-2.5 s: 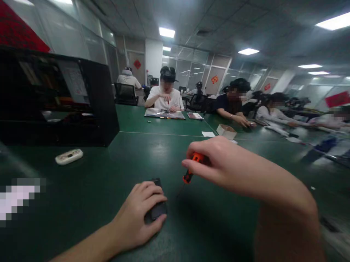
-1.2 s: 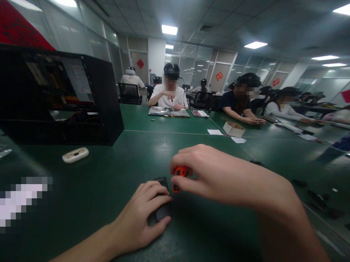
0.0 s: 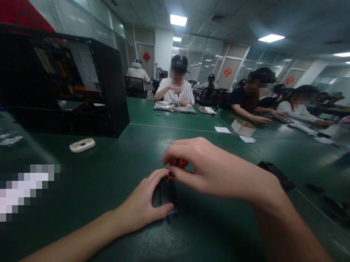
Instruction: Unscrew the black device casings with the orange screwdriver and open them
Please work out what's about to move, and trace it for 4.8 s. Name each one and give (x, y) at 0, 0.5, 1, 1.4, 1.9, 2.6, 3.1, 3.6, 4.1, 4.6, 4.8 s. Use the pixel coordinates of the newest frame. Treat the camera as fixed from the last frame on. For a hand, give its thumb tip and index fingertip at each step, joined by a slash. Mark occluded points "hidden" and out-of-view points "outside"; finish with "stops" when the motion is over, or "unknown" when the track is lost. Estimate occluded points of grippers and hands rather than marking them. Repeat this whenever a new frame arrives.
orange and black screwdriver: (174, 169) (172, 168) (167, 167) (174, 179) (204, 193) (199, 195) (202, 194) (195, 186) (193, 191) (184, 184) (179, 186)
black device casing with green circuit board: (168, 199) (168, 197) (166, 197) (160, 202) (160, 209) (161, 209) (161, 209) (163, 209) (162, 208) (163, 208) (165, 206)
flat black casing lid: (167, 193) (168, 192) (167, 191) (162, 197) (161, 201) (161, 201) (161, 201) (161, 201) (161, 200) (161, 197) (162, 196)
left hand: (171, 204)/(171, 170) (170, 203)/(171, 171) (171, 204)/(173, 173) (170, 220)/(167, 188) (173, 224)/(170, 195) (173, 221)/(168, 195) (173, 219)/(167, 195) (172, 225)/(166, 195) (173, 219)/(166, 194) (168, 213)/(169, 189) (169, 210)/(166, 189)
right hand: (175, 168)/(169, 173) (170, 166)/(166, 171) (163, 161)/(156, 160) (170, 169)/(181, 173) (205, 183)/(220, 191) (199, 188)/(213, 194) (200, 186)/(215, 193) (190, 177)/(200, 181) (189, 179)/(197, 188) (182, 188)/(189, 183) (182, 191)/(183, 185)

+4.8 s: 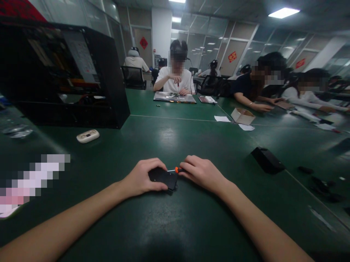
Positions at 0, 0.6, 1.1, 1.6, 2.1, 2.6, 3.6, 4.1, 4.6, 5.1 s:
orange and black screwdriver: (178, 170) (179, 169) (177, 167) (178, 166) (174, 165) (170, 181) stops
black device casing with green circuit board: (164, 182) (164, 179) (164, 179) (162, 179) (162, 179) (158, 195) (302, 204) stops
flat black casing lid: (163, 177) (163, 172) (163, 172) (163, 170) (152, 149) (163, 160) (166, 172) (270, 176) (304, 194) (303, 195)
left hand: (169, 188)/(167, 172) (163, 178)/(161, 167) (164, 180)/(161, 167) (166, 175)/(162, 164) (143, 140)/(154, 159) (160, 153)/(156, 171) (169, 174)/(173, 163) (167, 178)/(175, 168) (168, 179)/(175, 178) (169, 180)/(176, 180)
right hand: (180, 173)/(182, 169) (181, 172)/(179, 167) (181, 171)/(178, 165) (182, 173)/(174, 166) (173, 174)/(169, 164) (168, 208)/(158, 191) (177, 183)/(175, 173) (264, 186)/(258, 168) (301, 195)/(299, 185) (306, 200)/(302, 190)

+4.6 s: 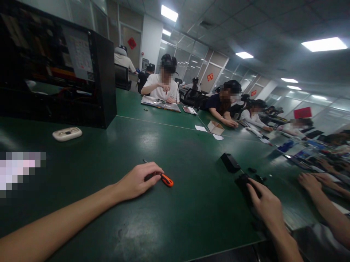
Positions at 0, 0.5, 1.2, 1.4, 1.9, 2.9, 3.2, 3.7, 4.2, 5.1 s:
orange and black screwdriver: (164, 178) (164, 178) (164, 178) (164, 178) (164, 178) (164, 178) (164, 178) (164, 178) (166, 168) (172, 151)
black device casing with green circuit board: (230, 163) (230, 163) (230, 163) (230, 163) (230, 163) (229, 163) (229, 163) (191, 163) (152, 179) (152, 177)
flat black casing lid: (232, 160) (232, 160) (232, 160) (232, 160) (232, 160) (231, 160) (230, 159) (192, 158) (152, 174) (152, 173)
left hand: (159, 176)/(164, 176) (159, 177)/(165, 177) (160, 180)/(162, 183) (159, 180)/(161, 185) (159, 181)/(161, 186) (158, 180)/(161, 185) (157, 175)/(160, 179) (152, 166)/(156, 154) (153, 176)/(159, 167) (154, 168)/(160, 169)
right hand: (247, 184)/(247, 178) (250, 188)/(249, 182) (252, 190)/(247, 183) (256, 172)/(251, 176) (242, 169)/(242, 179) (231, 164)/(231, 161) (230, 165)/(230, 160) (199, 167)/(194, 157) (156, 191)/(153, 166) (171, 149)/(171, 151)

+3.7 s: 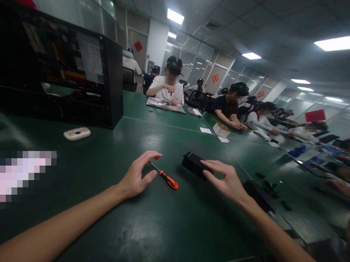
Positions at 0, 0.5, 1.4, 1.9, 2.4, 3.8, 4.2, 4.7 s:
orange and black screwdriver: (167, 178) (170, 171) (178, 154) (174, 155) (167, 159) (172, 152) (175, 151) (176, 155)
black device casing with green circuit board: (197, 167) (158, 181) (157, 179) (158, 180) (158, 180) (158, 180) (158, 180) (160, 186)
flat black casing lid: (199, 162) (157, 176) (157, 176) (158, 176) (158, 176) (158, 176) (158, 176) (160, 183)
left hand: (158, 169)/(162, 157) (158, 178)/(164, 170) (159, 170)/(165, 172) (159, 169)/(165, 171) (158, 169)/(165, 169) (159, 169)/(165, 170) (160, 170)/(166, 171) (161, 174)/(167, 172)
right hand: (206, 171)/(200, 161) (161, 194)/(159, 168) (178, 152)/(178, 154) (171, 150)/(169, 152) (160, 138)/(152, 137) (174, 135)/(170, 134) (172, 133)/(167, 131) (174, 138)/(167, 142)

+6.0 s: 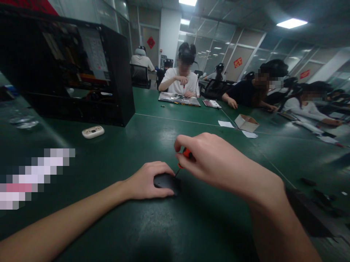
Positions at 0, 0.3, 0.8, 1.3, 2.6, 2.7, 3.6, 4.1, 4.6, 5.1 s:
orange and black screwdriver: (184, 158) (186, 156) (173, 162) (172, 163) hidden hidden (208, 171) (203, 174) (203, 173) (200, 174)
right hand: (179, 156)/(180, 154) (182, 158)/(187, 156) (169, 161)/(172, 162) (170, 162)/(173, 162) (157, 177)/(147, 173) (156, 172)/(158, 166) (201, 171)/(213, 172) (196, 172)/(208, 176) (196, 172)/(209, 177) (194, 173)/(206, 178)

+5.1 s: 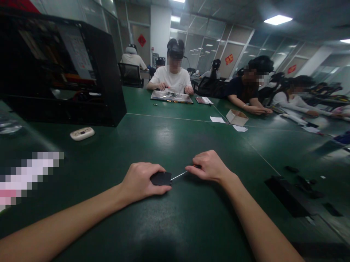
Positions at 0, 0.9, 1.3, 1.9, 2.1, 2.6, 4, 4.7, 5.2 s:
orange and black screwdriver: (191, 168) (170, 168) (169, 166) (173, 162) (167, 160) (150, 171) stops
black device casing with green circuit board: (160, 180) (160, 180) (158, 178) (154, 176) (154, 176) (150, 176) (243, 157) stops
flat black casing lid: (160, 177) (159, 175) (158, 174) (151, 155) (144, 145) (146, 145) (156, 163) (165, 161) (252, 147)
left hand: (170, 187)/(164, 174) (164, 185)/(165, 169) (164, 185)/(165, 168) (158, 161)/(158, 156) (145, 143)/(150, 148) (146, 143)/(151, 149) (163, 169)/(167, 163) (162, 164)/(166, 155) (162, 165)/(166, 162)
right hand: (185, 167)/(198, 171) (175, 169)/(174, 165) (176, 169)/(173, 165) (177, 166)/(174, 163) (173, 163)/(169, 158) (151, 184)/(150, 167) (163, 180)/(154, 164) (176, 166)/(169, 157) (247, 149)/(250, 147)

